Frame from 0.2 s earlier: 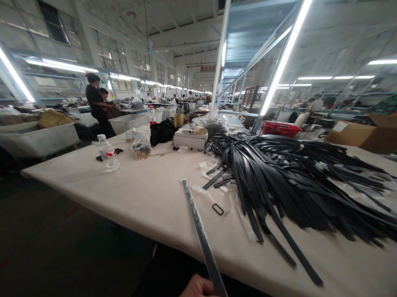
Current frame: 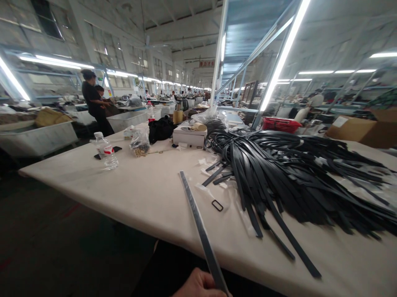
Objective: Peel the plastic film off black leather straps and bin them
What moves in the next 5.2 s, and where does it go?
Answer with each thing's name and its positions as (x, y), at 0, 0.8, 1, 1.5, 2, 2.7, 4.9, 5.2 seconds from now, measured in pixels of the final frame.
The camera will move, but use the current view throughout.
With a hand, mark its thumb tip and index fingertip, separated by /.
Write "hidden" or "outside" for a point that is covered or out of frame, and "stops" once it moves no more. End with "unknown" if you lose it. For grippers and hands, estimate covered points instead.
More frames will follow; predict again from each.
black leather strap: (204, 239) (215, 263) (218, 280) (218, 286) (207, 275) outside hidden hidden
clear plastic film sleeve: (197, 216) (201, 220) (199, 216) (209, 251) (210, 262) outside hidden hidden
left hand: outside (222, 270)/(225, 279) (217, 261)/(219, 271) (203, 219)/(208, 217) (233, 233)/(237, 230) outside outside (251, 275)/(249, 282)

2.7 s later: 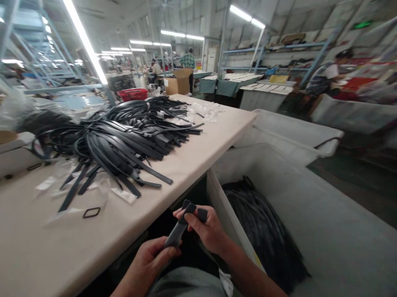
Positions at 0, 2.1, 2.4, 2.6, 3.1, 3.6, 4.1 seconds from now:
black leather strap: (202, 215) (142, 249) (137, 246) (140, 236) (146, 213) (78, 214) (68, 221)
clear plastic film sleeve: (74, 213) (74, 213) (74, 213) (82, 206) (84, 213) (90, 250) (86, 254)
left hand: (177, 250)/(181, 251) (138, 251)/(145, 245) (120, 237)/(128, 239) (83, 216)/(90, 203) (73, 217)/(83, 221) (78, 267)/(99, 250) (77, 295)/outside

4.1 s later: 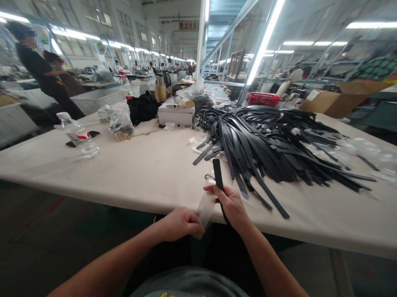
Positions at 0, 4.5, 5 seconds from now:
black leather strap: (219, 181) hidden (213, 210)
clear plastic film sleeve: (207, 206) hidden (206, 191)

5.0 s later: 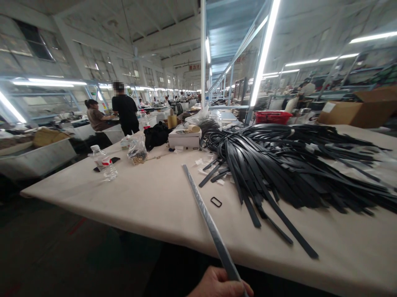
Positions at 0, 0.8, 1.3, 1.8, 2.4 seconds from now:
black leather strap: (217, 239) (227, 276) (231, 273) (204, 263) outside
clear plastic film sleeve: (206, 214) (206, 222) (217, 244) (206, 254) outside
left hand: (247, 289)/(251, 294) (231, 266)/(237, 275) (208, 221)/(219, 224) (220, 219)/(229, 219) outside/(281, 292)

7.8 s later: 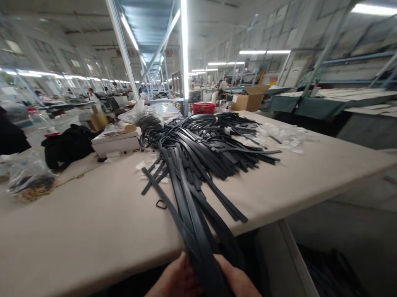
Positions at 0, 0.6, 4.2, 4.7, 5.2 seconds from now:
bundle of black leather straps: (197, 239) (193, 254) (177, 214) (170, 269) (163, 258)
left hand: (182, 248)/(200, 254) (180, 242)/(197, 232) unknown
right hand: outside/(198, 265) outside/(192, 287) (187, 244)/(171, 239) unknown

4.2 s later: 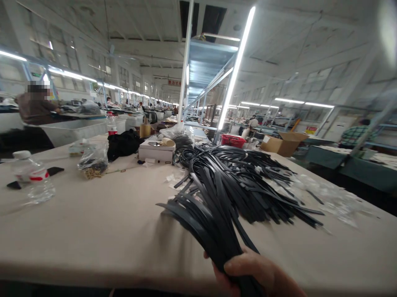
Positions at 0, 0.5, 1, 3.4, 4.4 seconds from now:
bundle of black leather straps: (217, 239) outside (191, 281) (259, 246) (227, 254)
clear plastic film sleeve: hidden hidden hidden (195, 197) (158, 235)

